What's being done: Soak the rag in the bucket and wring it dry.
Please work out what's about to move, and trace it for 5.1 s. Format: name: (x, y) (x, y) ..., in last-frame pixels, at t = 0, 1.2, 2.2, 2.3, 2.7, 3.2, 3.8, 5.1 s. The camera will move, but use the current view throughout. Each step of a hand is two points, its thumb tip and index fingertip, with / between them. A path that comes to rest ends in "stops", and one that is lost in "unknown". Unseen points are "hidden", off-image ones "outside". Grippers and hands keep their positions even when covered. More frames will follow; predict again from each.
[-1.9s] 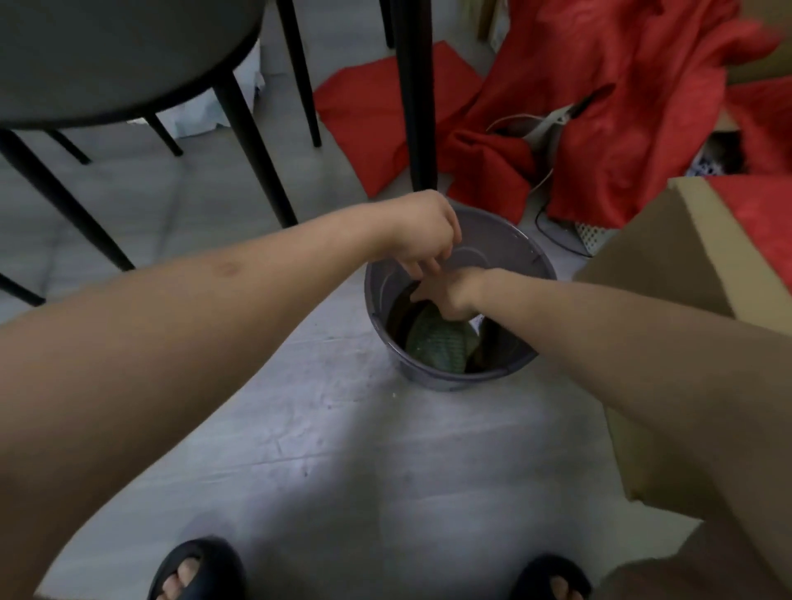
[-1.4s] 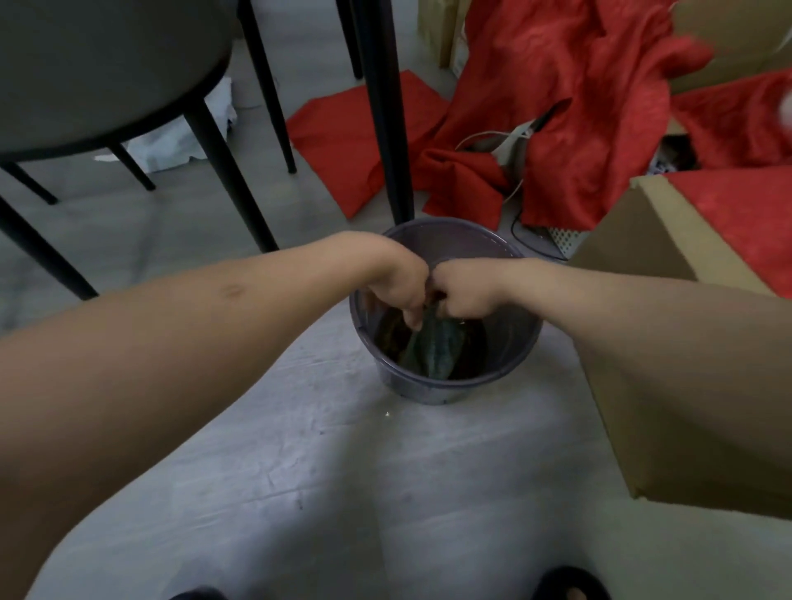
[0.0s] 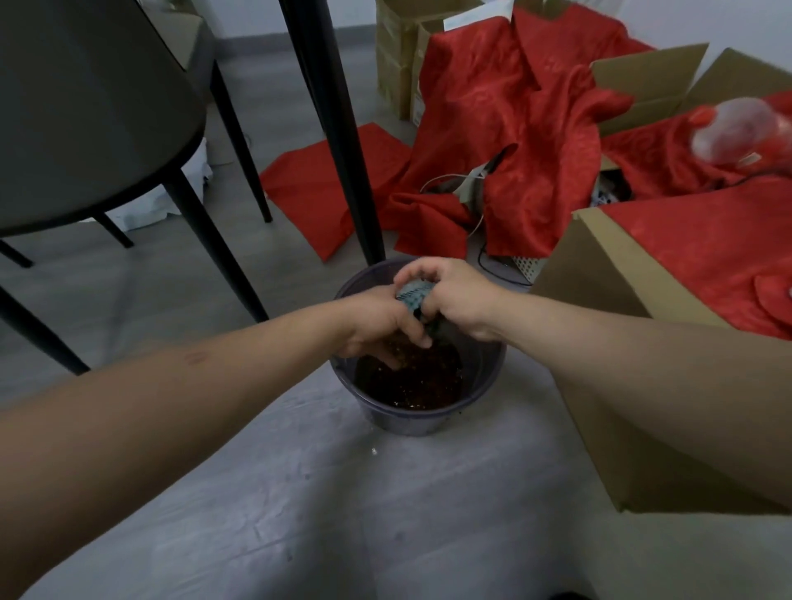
blue-green textured rag: (417, 301) (422, 329) (405, 305) (408, 312) (421, 311) (421, 305) (420, 305) hidden
left hand: (424, 349)/(433, 313) (412, 346)/(403, 344) (422, 320)/(458, 307) (425, 328)/(455, 321) (438, 346)/(427, 331) (411, 305)/(405, 308) (411, 320)/(409, 309) unknown
right hand: (429, 322)/(397, 289) (431, 330)/(433, 328) (406, 256)/(391, 247) (400, 259)/(383, 253) (431, 312)/(436, 299) (420, 336)/(430, 334) (414, 341)/(418, 326) unknown

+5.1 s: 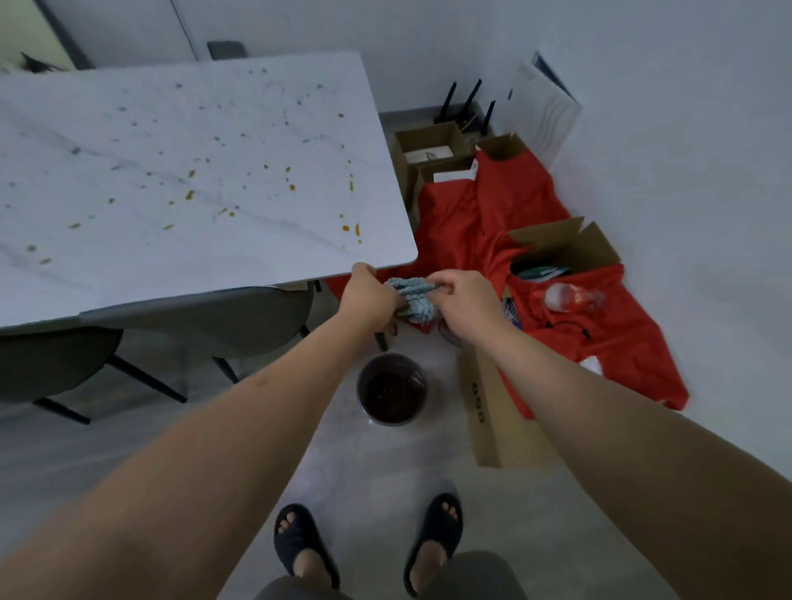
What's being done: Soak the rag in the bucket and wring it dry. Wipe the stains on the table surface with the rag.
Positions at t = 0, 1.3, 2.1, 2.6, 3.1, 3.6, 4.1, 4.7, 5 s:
blue-green textured rag: (413, 299) (399, 196) (330, 183) (312, 202) (374, 211) (378, 206) (337, 233) (375, 217) (380, 233)
left hand: (402, 295)/(375, 274) (341, 214)/(361, 214) (258, 154)/(252, 170) (309, 196)/(322, 200) (283, 200)/(286, 212) (275, 253)/(256, 252) (277, 270)/(261, 266) (252, 270)/(246, 261) (253, 271)/(247, 262)
right hand: (431, 291)/(425, 279) (449, 169)/(411, 140) (399, 135)/(416, 162) (293, 247)/(315, 199) (380, 206)/(379, 218) (377, 213)/(378, 221) (346, 240)/(335, 232) (378, 202)/(378, 206) (387, 220)/(395, 213)

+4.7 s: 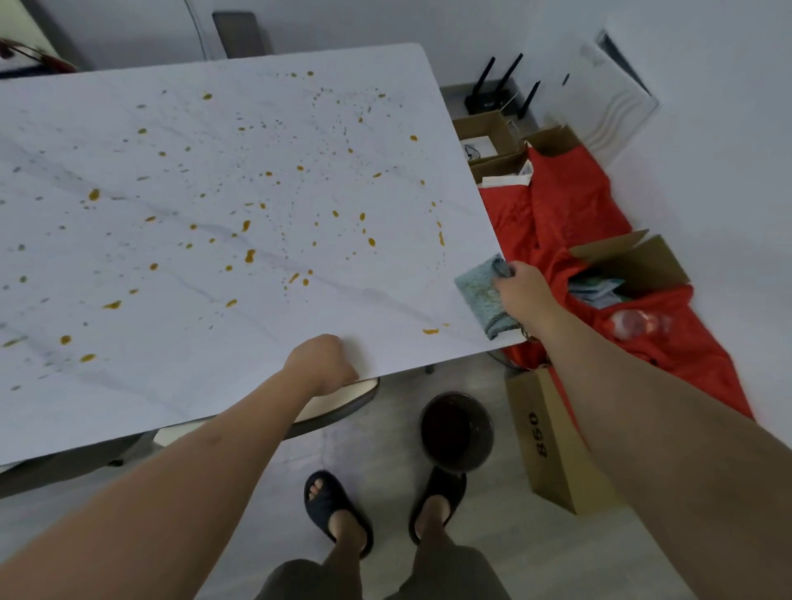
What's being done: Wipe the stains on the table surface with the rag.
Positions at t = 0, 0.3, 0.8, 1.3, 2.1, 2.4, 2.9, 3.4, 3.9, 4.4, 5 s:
blue-green textured rag: (489, 297) (490, 311) (459, 305) (447, 309) (351, 335) (402, 317) (267, 352) (289, 303) (326, 295) (250, 280) (152, 367)
left hand: (350, 370)/(336, 351) (353, 373)/(337, 353) (354, 372)/(336, 349) (333, 364)/(338, 346) (248, 374)/(248, 378) (227, 381)/(234, 384) (208, 381)/(220, 367) (203, 397)/(202, 379) (192, 382)/(177, 375) (186, 387)/(169, 378) (118, 411)/(146, 388)
right hand: (494, 279)/(492, 282) (502, 299)/(508, 286) (465, 315)/(469, 295) (457, 305)/(447, 296) (365, 334)/(353, 326) (411, 328)/(405, 319) (287, 377)/(275, 360) (290, 335)/(297, 325) (335, 309)/(338, 304) (261, 298)/(257, 288) (190, 370)/(183, 376)

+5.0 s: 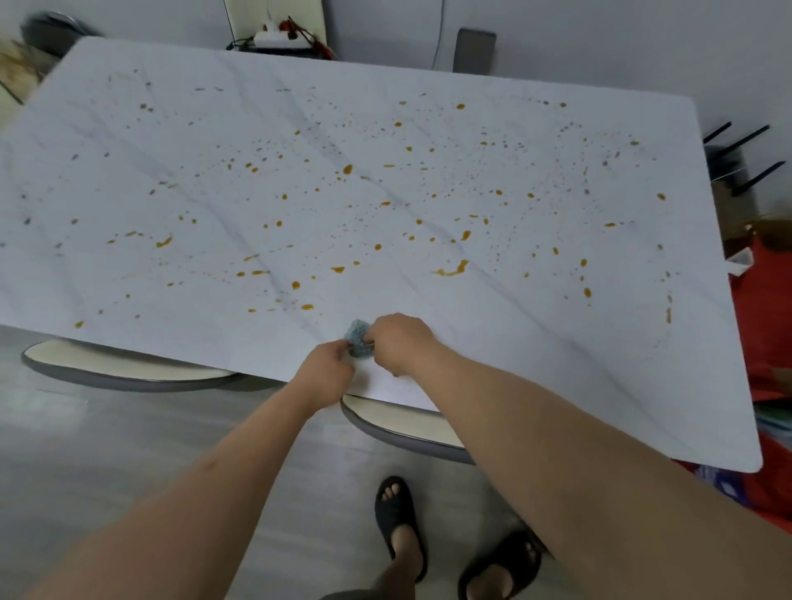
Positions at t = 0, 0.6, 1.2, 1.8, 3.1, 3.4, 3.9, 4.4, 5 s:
blue-green textured rag: (360, 338) (418, 330) (405, 322) (578, 347) (643, 329) (691, 325) (688, 327) (678, 281) (630, 344)
left hand: (338, 369)/(355, 355) (338, 371)/(346, 344) (329, 360)/(330, 361) (469, 352)/(468, 356) (536, 376)/(504, 325) (536, 378)/(506, 326) (536, 376)/(511, 329) stops
right hand: (391, 353)/(379, 355) (405, 340)/(419, 308) (400, 346)/(407, 303) (576, 371)/(584, 337) (651, 356)/(636, 318) (680, 349)/(688, 314) (685, 310)/(672, 313) (672, 296)/(674, 266) (635, 332)/(608, 315)

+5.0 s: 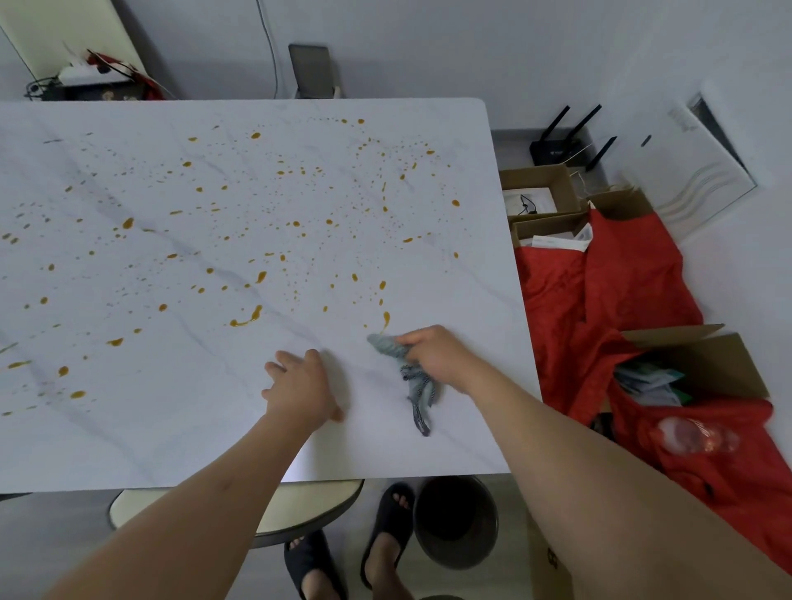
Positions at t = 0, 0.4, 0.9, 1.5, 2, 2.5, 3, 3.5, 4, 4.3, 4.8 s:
blue-green textured rag: (412, 369) (422, 305) (354, 343) (357, 330) (359, 329) (435, 311) (452, 336) (502, 302) (380, 278) (325, 314) (355, 293)
left hand: (342, 418)/(310, 374) (342, 417)/(308, 365) (300, 400)/(266, 358) (303, 420)/(253, 357) (304, 421)/(252, 354) (305, 419)/(252, 356) (314, 410)/(255, 342) (343, 379)/(283, 350) (280, 368)/(233, 367) (283, 389)/(233, 372) (282, 388)/(232, 376)
right hand: (415, 356)/(390, 342) (414, 327)/(418, 292) (362, 368)/(343, 337) (359, 317)/(369, 305) (350, 359)/(337, 322) (409, 335)/(413, 308) (428, 351)/(438, 315) (474, 319)/(492, 281) (369, 301)/(357, 262) (331, 340)/(295, 314) (337, 318)/(331, 280)

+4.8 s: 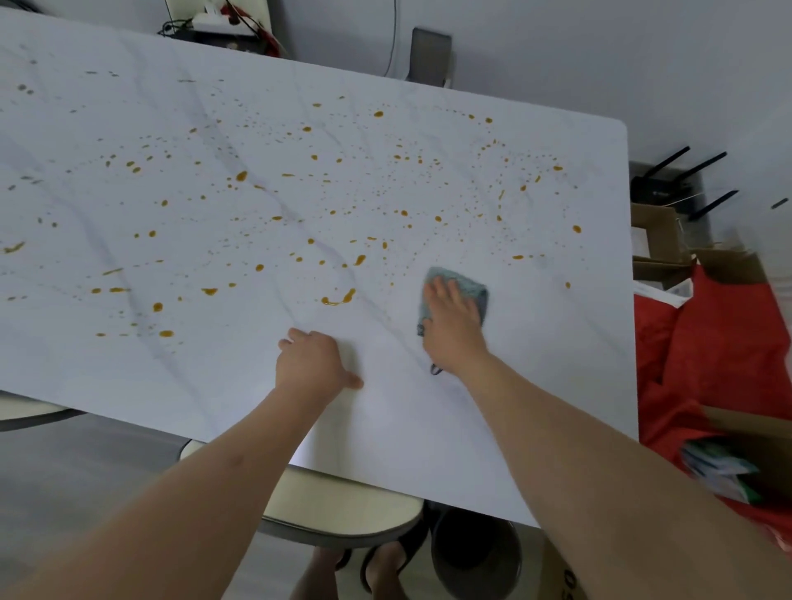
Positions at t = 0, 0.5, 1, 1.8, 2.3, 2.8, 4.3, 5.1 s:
blue-green textured rag: (454, 301) (478, 307) (440, 326) (403, 342) (387, 348) (443, 373) (536, 253) (506, 257)
left hand: (361, 381)/(313, 354) (360, 383)/(308, 351) (362, 384)/(307, 348) (348, 390)/(309, 350) (324, 353)/(306, 342) (384, 366)/(365, 350) (477, 342)/(461, 296) (445, 351)/(434, 311)
right hand: (429, 322)/(432, 280) (470, 331)/(452, 298) (441, 360)/(413, 325) (381, 366)/(378, 323) (350, 370)/(367, 325) (413, 391)/(422, 348) (526, 276)/(514, 236) (492, 276)/(482, 244)

